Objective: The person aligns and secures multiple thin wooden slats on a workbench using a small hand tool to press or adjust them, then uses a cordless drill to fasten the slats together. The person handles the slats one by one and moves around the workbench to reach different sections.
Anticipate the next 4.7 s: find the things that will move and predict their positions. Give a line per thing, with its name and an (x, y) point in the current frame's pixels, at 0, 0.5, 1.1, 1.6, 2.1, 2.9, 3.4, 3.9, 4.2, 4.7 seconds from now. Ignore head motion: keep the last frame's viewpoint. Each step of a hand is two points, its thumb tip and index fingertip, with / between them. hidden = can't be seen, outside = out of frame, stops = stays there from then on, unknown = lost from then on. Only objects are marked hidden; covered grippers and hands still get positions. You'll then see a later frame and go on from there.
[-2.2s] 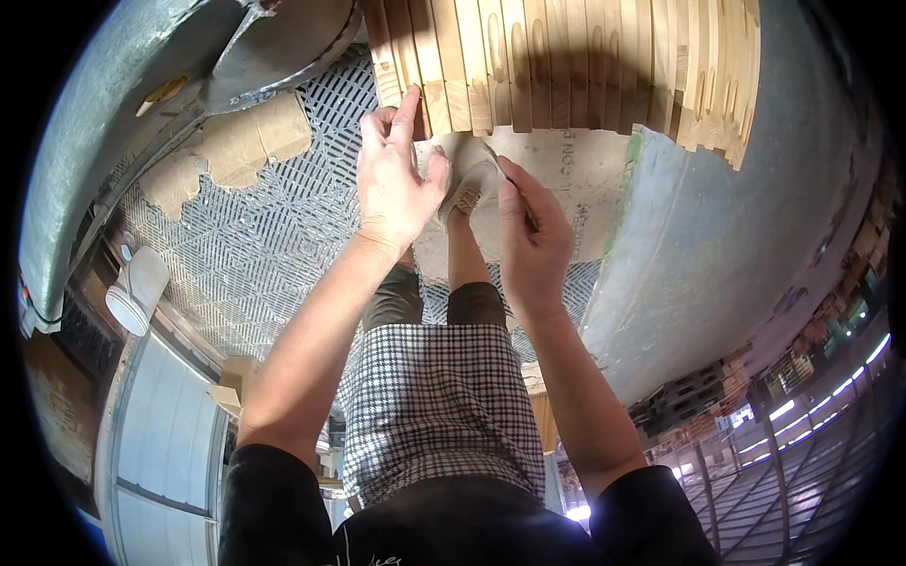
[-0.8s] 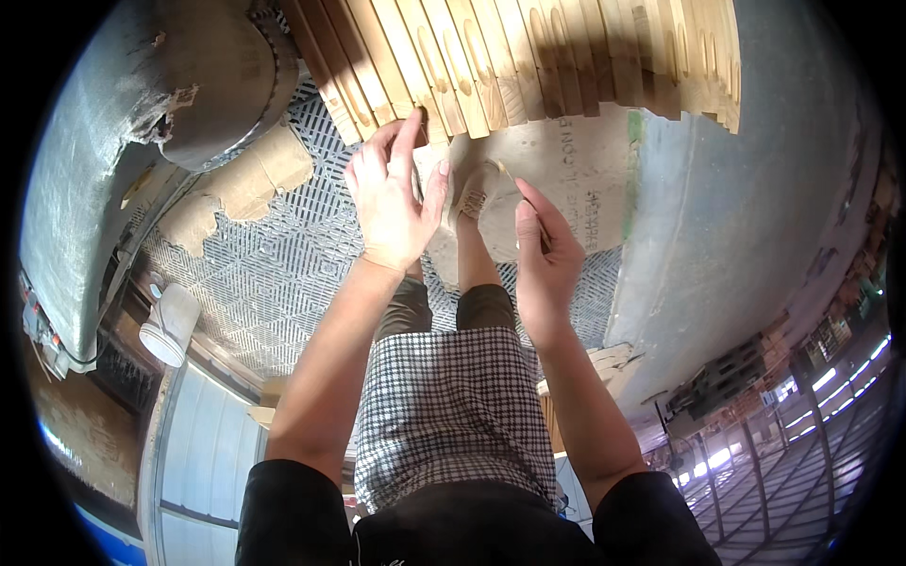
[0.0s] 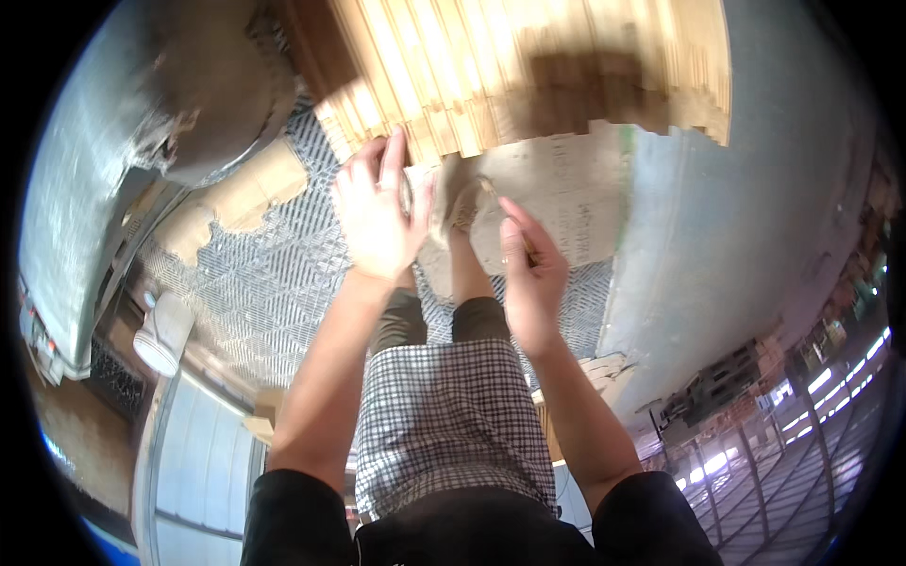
small yellow-handled putty knife: (515, 228) (508, 242) (527, 263) (520, 357) hidden hidden hidden hidden hidden hidden
left hand: (429, 178)/(399, 127) (409, 182)/(387, 133) (410, 240)/(493, 232) (469, 453)/(431, 338) unknown
right hand: (503, 228)/(501, 206) (489, 230)/(487, 205) (513, 255)/(507, 224) (499, 320)/(504, 269) unknown

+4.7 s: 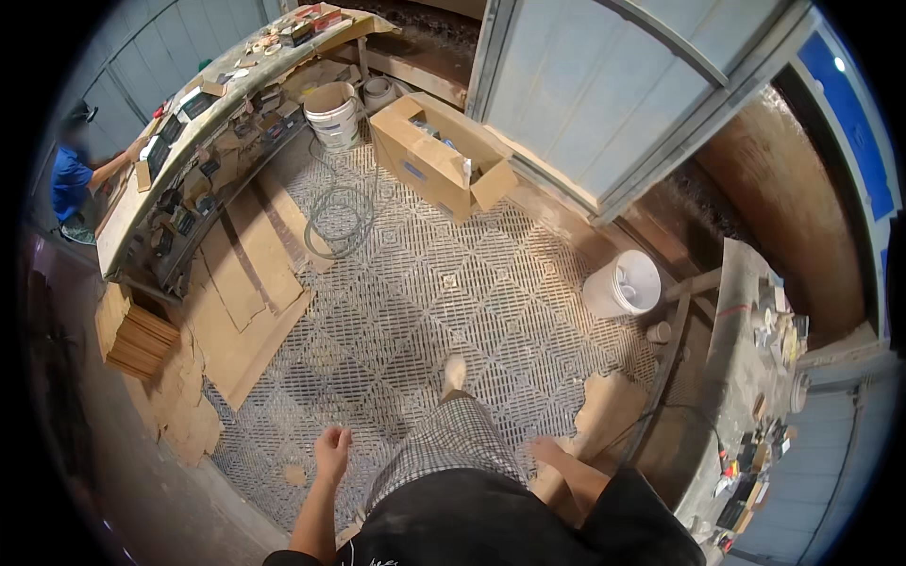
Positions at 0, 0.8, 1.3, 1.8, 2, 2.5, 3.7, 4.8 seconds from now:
green and black air drill with sanding head and hose: hidden hidden (335, 107) (325, 111) (312, 88) (264, 99) (322, 438) hidden
left hand: (346, 432)/(345, 438) (267, 312)/(261, 306) (277, 272)/(279, 277) (323, 225)/(329, 228) (320, 182)/(328, 186) (283, 150)/(307, 145) (303, 367)/(313, 382) outside
right hand: (526, 449)/(532, 451) (375, 177)/(379, 180) (362, 129)/(368, 128) (341, 108)/(342, 114) (318, 88)/(319, 93) (306, 87)/(312, 89) (342, 414)/(334, 442) unknown

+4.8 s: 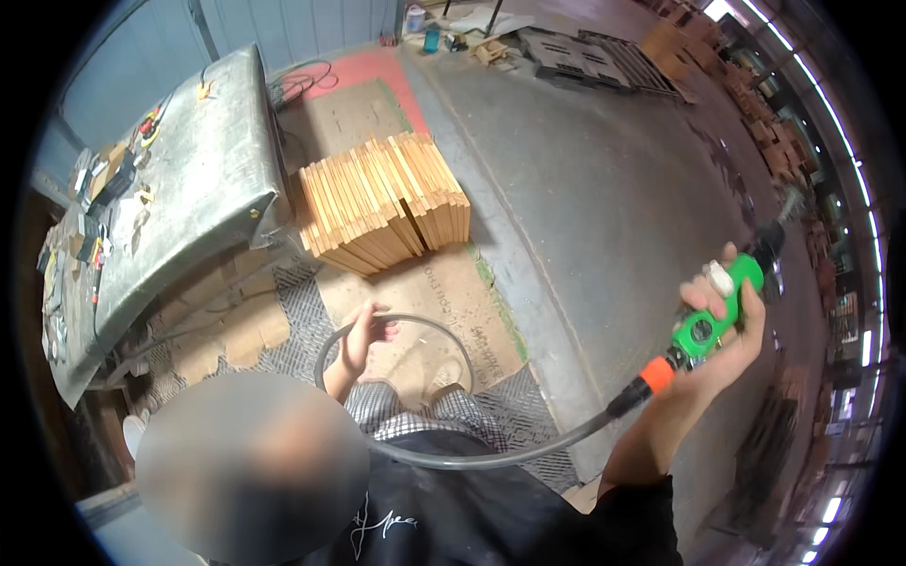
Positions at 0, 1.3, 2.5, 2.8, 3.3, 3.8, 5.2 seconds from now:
green and black air drill with sanding head and hose: (736, 283) (504, 177) (497, 175) (500, 180) (519, 170) (494, 171) (496, 168)
left hand: (367, 301)/(387, 308) (470, 239)/(466, 250) (468, 228)/(473, 230) (464, 228)/(469, 228) (478, 227)/(468, 233) (464, 216)/(469, 226) (463, 211)/(462, 222)
right hand: (749, 284)/(732, 246) (523, 182)/(508, 174) (513, 177)/(504, 171) (518, 181)/(503, 175) (535, 171)/(526, 165) (510, 174)/(497, 167) (511, 169)/(500, 162)

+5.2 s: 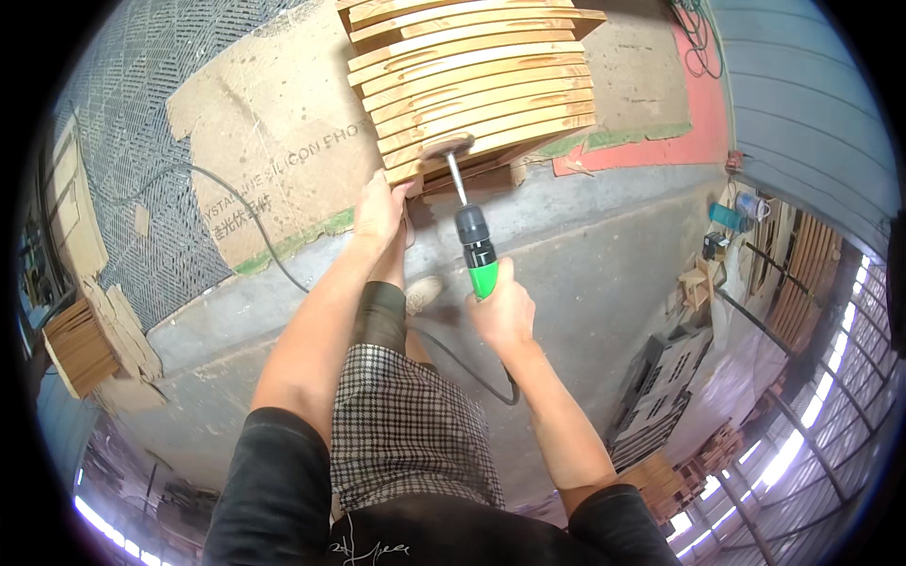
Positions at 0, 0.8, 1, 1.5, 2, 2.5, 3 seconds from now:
green and black air drill with sanding head and hose: (481, 260) (543, 337) (537, 340) (523, 296) (525, 248) (565, 193) (562, 191)
left hand: (407, 181)/(391, 177) (402, 161)/(394, 109) (396, 160)/(393, 108) (414, 157)/(350, 132) (471, 230)/(469, 228) (594, 201)/(587, 207) (589, 191)/(579, 202)
right hand: (477, 296)/(498, 273) (517, 369)/(535, 355) (516, 371)/(535, 353) (509, 338)/(526, 313) (512, 291)/(533, 265) (563, 231)/(573, 215) (565, 225)/(577, 202)

